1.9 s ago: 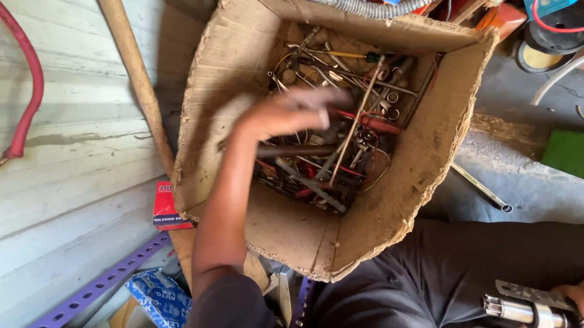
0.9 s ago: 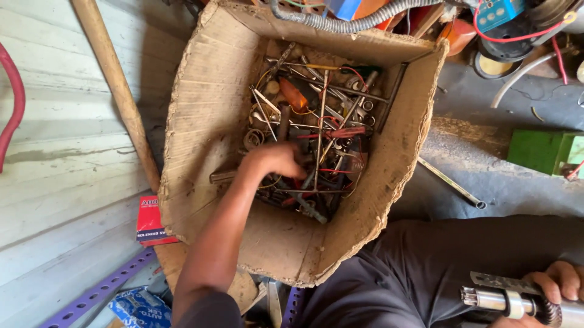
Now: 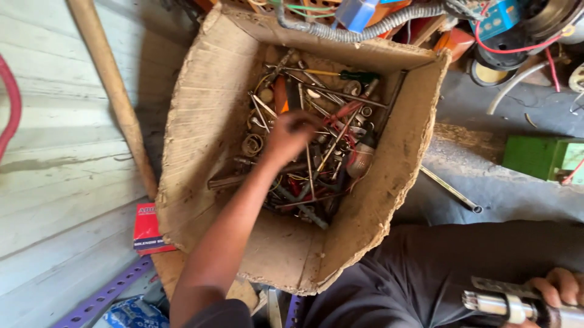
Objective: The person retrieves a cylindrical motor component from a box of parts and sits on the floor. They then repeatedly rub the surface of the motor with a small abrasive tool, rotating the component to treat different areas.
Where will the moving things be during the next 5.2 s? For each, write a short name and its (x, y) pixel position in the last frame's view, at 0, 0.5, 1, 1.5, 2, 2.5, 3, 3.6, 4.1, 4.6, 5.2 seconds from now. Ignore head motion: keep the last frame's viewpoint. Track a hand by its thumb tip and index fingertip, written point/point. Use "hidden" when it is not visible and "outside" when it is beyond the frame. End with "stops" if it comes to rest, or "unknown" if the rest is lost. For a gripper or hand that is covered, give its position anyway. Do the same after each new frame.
cylindrical metal motor armature: (538, 313) (538, 312) (545, 315) (529, 309) (523, 305) (527, 310) outside outside outside outside (504, 311)
small folded piece of sandpaper: hidden hidden hidden (271, 114) (321, 126) (382, 131) (427, 155) (500, 310) outside outside outside
short grey hacksaw blade: (505, 288) (497, 284) (494, 283) (483, 280) (480, 277) (481, 281) hidden hidden outside hidden hidden
orange and black indicator lamp: (285, 95) (290, 81) (289, 83) (303, 81) (303, 81) (303, 81) hidden hidden hidden hidden hidden
left hand: (316, 139)/(321, 123) (287, 111)/(288, 107) (291, 120)/(297, 118) (292, 112)/(292, 106) (322, 108)/(329, 134) (376, 148)/(374, 128) (438, 165)/(434, 149) (495, 319)/(510, 310) outside outside (530, 317)/(535, 314)
right hand: (583, 299)/(580, 306) outside/(574, 309) outside/(575, 306) outside/(562, 303) (568, 305)/(549, 302) outside/(559, 303) outside outside outside outside outside

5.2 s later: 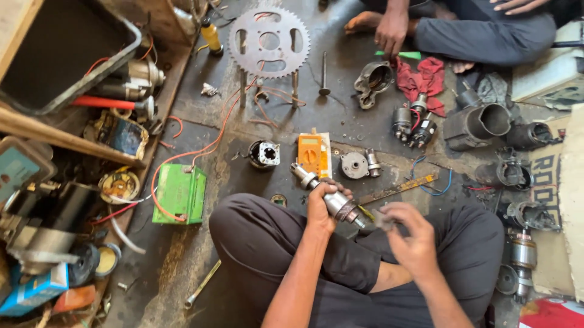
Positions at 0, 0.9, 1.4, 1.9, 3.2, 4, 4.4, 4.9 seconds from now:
cylindrical metal motor armature: (335, 201) (331, 196) (326, 184) (330, 198) (333, 200) (333, 205) (329, 203) (326, 204)
small folded piece of sandpaper: (385, 220) hidden hidden hidden (363, 228) (355, 234) (352, 237) (349, 233)
left hand: (335, 184)/(334, 178) (338, 180)/(338, 176) (336, 182)/(336, 173) (330, 185)/(331, 176) (332, 191)/(334, 182) (332, 196)/(335, 188) (329, 196)/(331, 188) (324, 194)/(326, 186)
right hand: (389, 224)/(387, 213) (336, 205)/(342, 187) (309, 188)/(310, 174) (331, 200)/(332, 191) (354, 225)/(359, 223) (354, 222)/(353, 223) (348, 228)/(349, 229) (344, 224)/(346, 227)

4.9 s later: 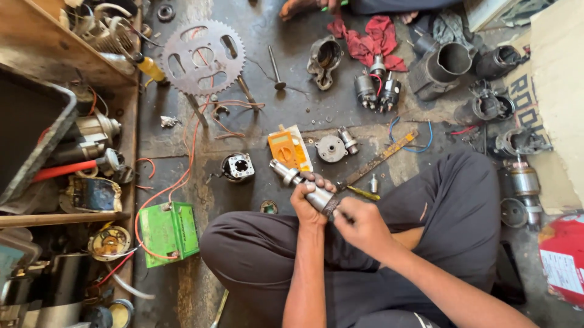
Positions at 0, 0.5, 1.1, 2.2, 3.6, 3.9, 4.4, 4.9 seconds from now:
right hand: (337, 209)/(340, 212) (336, 210)/(341, 213) (342, 204)/(345, 205) (342, 196)/(337, 192) (342, 206)/(344, 208) (349, 200)/(348, 204) stops

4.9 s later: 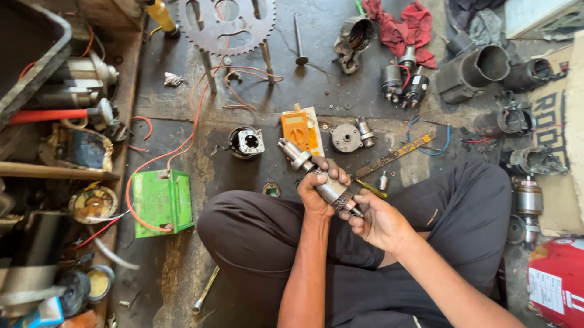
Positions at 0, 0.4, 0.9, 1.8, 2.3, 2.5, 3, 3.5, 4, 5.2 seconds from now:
cylindrical metal motor armature: (327, 187) (329, 188) (341, 179) (334, 183) (337, 190) (359, 217) (504, 249) (428, 173) (340, 153) (316, 173)
small folded piece of sandpaper: (359, 208) (357, 213) (365, 212) (362, 209) hidden hidden hidden (451, 229) (381, 216) (352, 223)
left hand: (322, 176)/(325, 166) (324, 177)/(327, 167) (341, 162)/(340, 157) (331, 167)/(332, 161) (334, 174)/(336, 169) (361, 203)/(359, 191) (505, 229)/(486, 217) (418, 126)/(434, 136) (330, 119)/(342, 120) (309, 151)/(314, 142)
right hand: (357, 195)/(357, 195) (356, 199)/(350, 198) (364, 205)/(367, 201) (362, 197)/(364, 201) (354, 207)/(355, 210) (339, 204)/(339, 204) (418, 225)/(412, 218) (460, 222)/(458, 209) (367, 203)/(378, 194) (346, 215)/(354, 212)

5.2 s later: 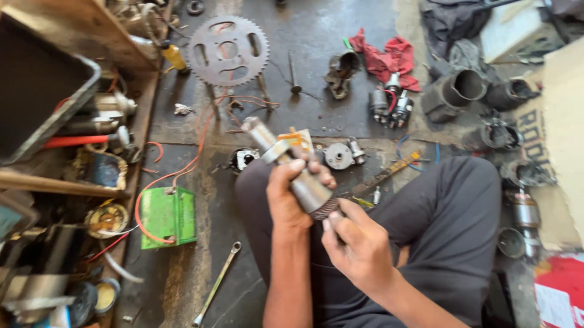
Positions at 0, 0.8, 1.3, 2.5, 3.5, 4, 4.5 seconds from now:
cylindrical metal motor armature: (304, 185) (277, 193) (287, 190) (301, 183) (300, 186) stops
small folded piece of sandpaper: (338, 230) (315, 229) (321, 223) (337, 219) (339, 223) (335, 227) (333, 226)
left hand: (297, 165)/(302, 157) (267, 174)/(271, 168) (278, 172)/(282, 165) (296, 164)/(299, 158) (292, 168)/(295, 161) (289, 170)/(294, 163) (288, 171)/(292, 165)
right hand: (332, 223)/(338, 219) (319, 208)/(322, 213) (326, 207)/(330, 213) (331, 214)/(337, 212) (331, 217)/(338, 215) (329, 225)/(335, 224) (328, 228)/(333, 221)

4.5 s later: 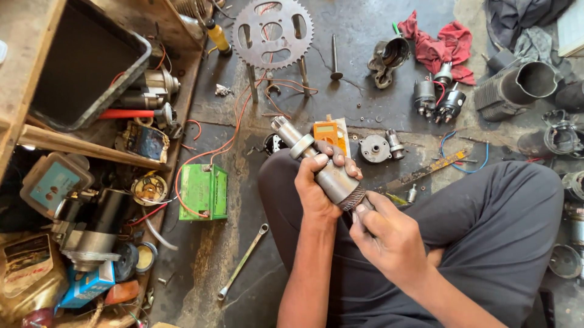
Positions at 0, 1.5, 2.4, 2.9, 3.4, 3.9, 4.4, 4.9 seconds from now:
small folded piece of sandpaper: (364, 219) (367, 213) (357, 211) (363, 217) (369, 214) (364, 208) (366, 209) (376, 209)
right hand: (358, 221)/(365, 214) (355, 205)/(362, 199) (357, 200)/(361, 202) (360, 210)/(365, 212) (360, 207)/(366, 209) (364, 204)/(368, 200) stops

